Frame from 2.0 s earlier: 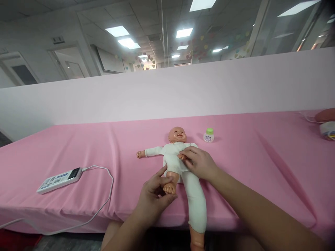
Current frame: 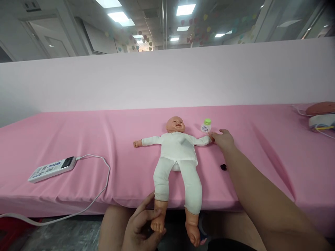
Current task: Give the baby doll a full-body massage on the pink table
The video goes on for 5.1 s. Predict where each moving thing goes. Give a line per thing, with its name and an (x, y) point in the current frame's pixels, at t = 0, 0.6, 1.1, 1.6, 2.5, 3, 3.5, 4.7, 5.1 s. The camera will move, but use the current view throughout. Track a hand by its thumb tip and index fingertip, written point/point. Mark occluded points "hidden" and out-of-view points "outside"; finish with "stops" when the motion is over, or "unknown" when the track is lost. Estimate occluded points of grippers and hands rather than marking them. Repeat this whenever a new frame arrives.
left hand: (162, 228)/(161, 214) (127, 185)/(128, 186) (139, 143)/(133, 136) (141, 142)/(137, 142) (175, 138)/(174, 140) (146, 132)/(146, 133) (162, 132)/(160, 129) (146, 130)/(146, 132) (164, 135)/(163, 130)
right hand: (209, 134)/(220, 130) (215, 143)/(216, 139) (196, 231)/(202, 212) (198, 222)/(203, 203) (185, 160)/(184, 149) (195, 229)/(194, 206) (199, 187)/(197, 171) (198, 227)/(194, 209) (201, 197)/(199, 181)

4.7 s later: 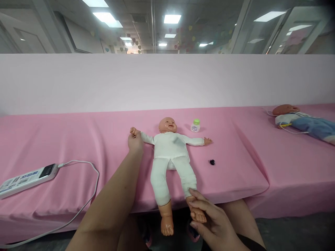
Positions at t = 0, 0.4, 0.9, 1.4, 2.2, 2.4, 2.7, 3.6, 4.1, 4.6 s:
left hand: (139, 132)/(139, 134) (157, 136)/(156, 131) (165, 142)/(169, 138) (141, 132)/(140, 133) (166, 142)/(169, 139) (166, 142)/(169, 138) (161, 137)/(161, 131) (160, 138)/(160, 133) (165, 142)/(166, 133) (141, 129)/(143, 133)
right hand: (194, 221)/(189, 204) (196, 190)/(193, 176) (184, 156)/(183, 149) (196, 214)/(193, 195) (183, 166)/(183, 155) (179, 157)/(179, 147) (183, 170)/(183, 158) (192, 208)/(191, 195) (180, 156)/(179, 148) (193, 220)/(192, 203)

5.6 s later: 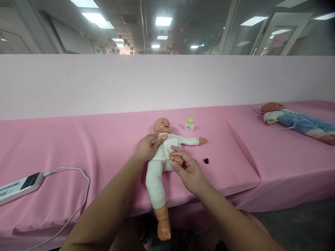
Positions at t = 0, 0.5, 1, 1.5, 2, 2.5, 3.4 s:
left hand: (160, 142)/(160, 136) (134, 135)/(135, 136) (144, 133)/(145, 133) (161, 142)/(162, 140) (136, 132)/(138, 135) unknown
right hand: (172, 164)/(170, 156) (191, 218)/(188, 203) (188, 204)/(186, 188) (170, 161)/(168, 153) (186, 207)/(183, 193) (192, 227)/(183, 212) (199, 184)/(192, 177)

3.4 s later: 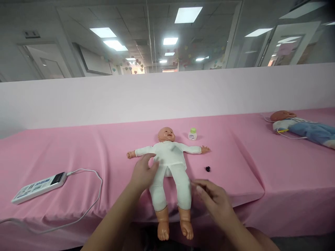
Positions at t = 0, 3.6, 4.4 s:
right hand: (197, 189)/(192, 182) (169, 170)/(169, 159) (166, 188)/(164, 167)

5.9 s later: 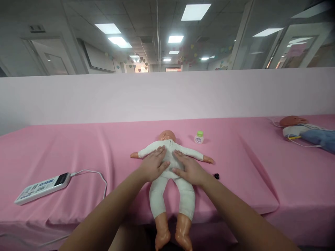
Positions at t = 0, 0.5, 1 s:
right hand: (172, 171)/(172, 152) (171, 166)/(172, 149) (169, 164)/(171, 148)

